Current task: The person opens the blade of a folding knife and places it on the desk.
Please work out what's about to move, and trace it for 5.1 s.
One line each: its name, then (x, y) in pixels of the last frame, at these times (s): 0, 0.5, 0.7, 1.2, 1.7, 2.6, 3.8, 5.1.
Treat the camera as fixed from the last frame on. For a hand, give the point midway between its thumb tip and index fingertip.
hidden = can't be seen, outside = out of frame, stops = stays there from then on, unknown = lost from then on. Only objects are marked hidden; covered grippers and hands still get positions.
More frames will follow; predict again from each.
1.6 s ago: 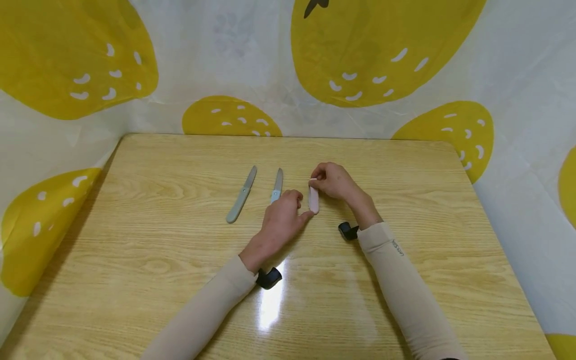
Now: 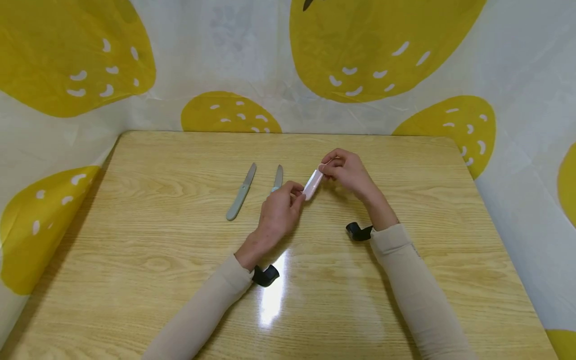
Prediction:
pink folding knife: (312, 183) (305, 178) (299, 177) (292, 179) (289, 183) (289, 190) (289, 193) (295, 194)
left hand: (311, 193) (301, 185) (293, 179) (286, 172) (286, 171) (289, 175) (284, 177) (289, 194)
right hand: (326, 166) (325, 164) (321, 169) (312, 181) (301, 186) (297, 181) (305, 172) (314, 168)

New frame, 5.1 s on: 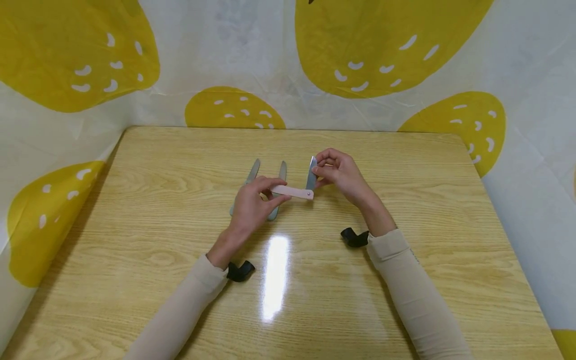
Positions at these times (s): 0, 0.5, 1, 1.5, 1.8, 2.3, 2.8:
pink folding knife: (299, 192) (299, 190) (298, 186) (298, 181) (299, 180) (309, 183) (315, 185)
left hand: (293, 191) (290, 194) (290, 194) (293, 196) (295, 195) (308, 204) (314, 206)
right hand: (318, 166) (321, 164) (325, 161) (328, 159) (328, 158) (329, 152) (330, 153)

